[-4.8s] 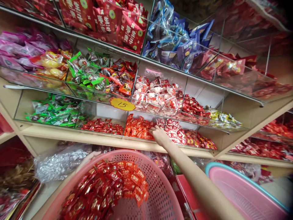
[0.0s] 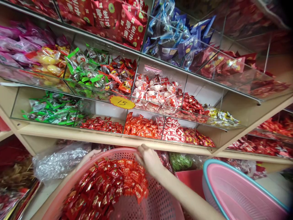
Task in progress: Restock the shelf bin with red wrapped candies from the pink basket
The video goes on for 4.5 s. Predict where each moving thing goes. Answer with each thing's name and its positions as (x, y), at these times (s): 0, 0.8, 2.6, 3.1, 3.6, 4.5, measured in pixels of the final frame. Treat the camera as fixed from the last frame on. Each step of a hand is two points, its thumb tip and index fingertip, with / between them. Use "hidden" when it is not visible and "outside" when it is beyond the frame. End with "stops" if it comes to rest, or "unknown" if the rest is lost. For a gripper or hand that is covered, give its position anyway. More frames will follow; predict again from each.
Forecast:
orange-red wrapped candy: hidden hidden (141, 133) (144, 139) (141, 161) hidden
right hand: (138, 153)/(137, 154) (146, 131)/(145, 133) (137, 136)/(142, 134) (141, 140)/(142, 140) (141, 166)/(139, 164) (149, 134)/(146, 135)

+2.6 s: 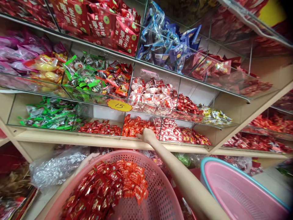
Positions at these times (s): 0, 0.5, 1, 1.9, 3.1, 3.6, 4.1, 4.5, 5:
orange-red wrapped candy: (140, 134) (142, 140) (140, 163) hidden hidden hidden hidden hidden hidden
orange-red wrapped candy: hidden hidden hidden (147, 132) (141, 138) (130, 166) (126, 166) (125, 165) hidden
right hand: (136, 137)/(140, 136) (139, 142)/(140, 141) (141, 168)/(138, 166) (147, 135)/(145, 136) (141, 143)/(140, 143) (130, 173)/(130, 172) (127, 172)/(127, 171) (127, 169)/(125, 171) (127, 153)/(129, 154)

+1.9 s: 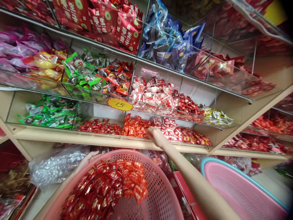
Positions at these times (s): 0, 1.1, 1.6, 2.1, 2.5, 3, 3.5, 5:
orange-red wrapped candy: (147, 132) (142, 138) (130, 166) (126, 166) (125, 165) hidden hidden hidden
orange-red wrapped candy: hidden hidden hidden hidden hidden hidden (142, 129) (139, 176)
right hand: (147, 135)/(145, 136) (141, 143)/(141, 142) (130, 173)/(130, 171) (126, 171)/(127, 171) (127, 168)/(125, 171) (127, 152)/(129, 154) (141, 131)/(141, 129) (140, 172)/(139, 175)

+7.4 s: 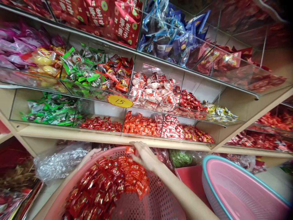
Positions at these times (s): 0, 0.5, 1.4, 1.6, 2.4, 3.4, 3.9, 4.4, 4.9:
orange-red wrapped candy: (130, 150) (130, 157) hidden hidden hidden hidden hidden hidden hidden
orange-red wrapped candy: hidden hidden (142, 128) (126, 142) (124, 154) hidden hidden hidden hidden
orange-red wrapped candy: hidden hidden hidden hidden hidden hidden (137, 131) (139, 142) (134, 155)
right hand: (130, 154)/(127, 147) (129, 161)/(130, 160) (139, 127)/(138, 127) (127, 142)/(129, 143) (125, 154)/(123, 154) (135, 135)/(136, 135) (131, 131)/(135, 136) (138, 144)/(137, 142) (133, 158)/(134, 154)

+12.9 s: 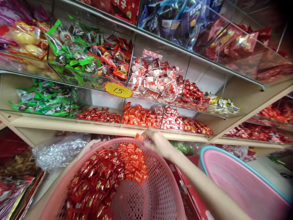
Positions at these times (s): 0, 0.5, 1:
orange-red wrapped candy: (139, 137) (132, 169) (130, 166)
right hand: (141, 141)/(140, 139) (133, 177)/(134, 175) (135, 174)/(128, 170)

